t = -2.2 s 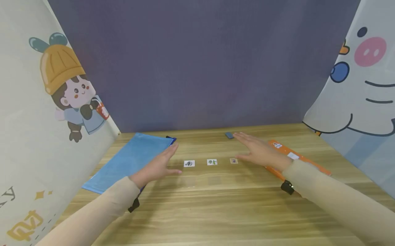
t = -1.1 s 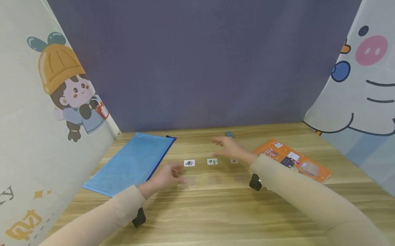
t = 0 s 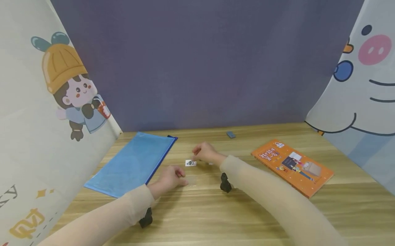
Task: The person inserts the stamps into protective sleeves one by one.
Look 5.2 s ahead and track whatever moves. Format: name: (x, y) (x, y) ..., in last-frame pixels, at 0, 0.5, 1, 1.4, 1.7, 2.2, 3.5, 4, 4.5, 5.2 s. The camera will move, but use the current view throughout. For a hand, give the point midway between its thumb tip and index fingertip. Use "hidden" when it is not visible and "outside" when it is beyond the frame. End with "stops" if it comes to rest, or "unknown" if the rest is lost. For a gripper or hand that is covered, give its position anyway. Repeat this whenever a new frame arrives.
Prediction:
white stamp with dark blue picture: (191, 163) (190, 163) (190, 162) (191, 161) (190, 161) (190, 153) (214, 134) (219, 133) stops
clear plastic stamp sleeve: (191, 180) (191, 180) (191, 180) (192, 180) (192, 178) (192, 170) (203, 147) (207, 143) (207, 142) (205, 139)
left hand: (187, 182) (187, 183) (188, 182) (188, 184) (189, 182) (190, 171) (203, 149) (208, 143) stops
right hand: (193, 157) (193, 161) (193, 163) (194, 164) (192, 162) (193, 155) (215, 136) (221, 135) stops

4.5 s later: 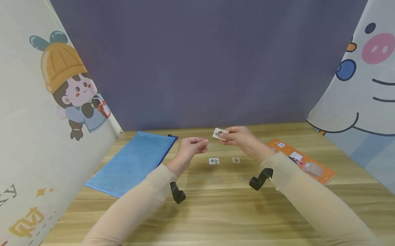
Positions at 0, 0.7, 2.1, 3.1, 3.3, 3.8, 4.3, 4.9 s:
right hand: (222, 135) (221, 136) (220, 137) (218, 139) stops

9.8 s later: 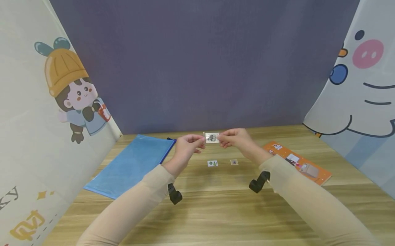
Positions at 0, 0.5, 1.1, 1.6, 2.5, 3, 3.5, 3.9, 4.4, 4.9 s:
white stamp with dark blue picture: (212, 138) (211, 138) (212, 138) (211, 138) (211, 139) (210, 139) (207, 140) (203, 142) (197, 148) (190, 158)
clear plastic stamp sleeve: (211, 138) (211, 138) (211, 138) (211, 138) (211, 139) (210, 139) (207, 140) (203, 142) (197, 148) (190, 158)
left hand: (207, 139) (208, 139) (207, 139) (207, 139) (207, 140) (206, 141) (203, 142) (198, 141) (193, 148) (186, 158)
right hand: (220, 138) (219, 138) (219, 138) (219, 138) (219, 139) (220, 137) (216, 138) (212, 141) (205, 148) (198, 158)

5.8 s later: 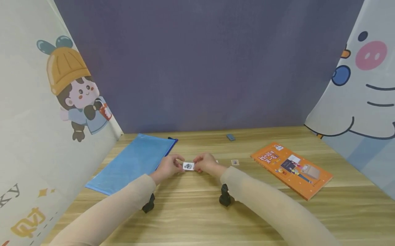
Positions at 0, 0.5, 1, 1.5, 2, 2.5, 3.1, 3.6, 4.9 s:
clear plastic stamp sleeve: (216, 182) (216, 182) (216, 182) (216, 182) (216, 182) (216, 182) (216, 182) (216, 182) (211, 171)
left hand: (185, 167) (185, 169) (185, 170) (187, 162) (198, 166) (209, 173) (216, 183) (215, 183) (212, 171)
right hand: (195, 167) (195, 168) (195, 168) (200, 159) (209, 152) (215, 153) (216, 160) (216, 162) (218, 157)

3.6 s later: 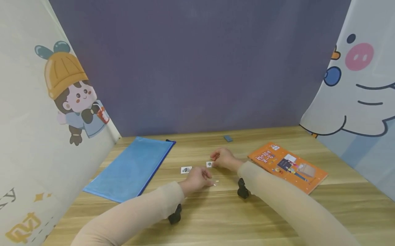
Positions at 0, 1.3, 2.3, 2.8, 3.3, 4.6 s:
white stamp with green picture: (210, 164) (213, 156) (213, 141) (214, 139) (213, 140) (210, 145)
clear plastic stamp sleeve: (214, 182) (209, 171) (204, 149) stops
left hand: (213, 184) (209, 171) (205, 149) (205, 146) stops
right hand: (214, 163) (216, 158) (215, 143) (216, 140) (215, 141) (212, 147)

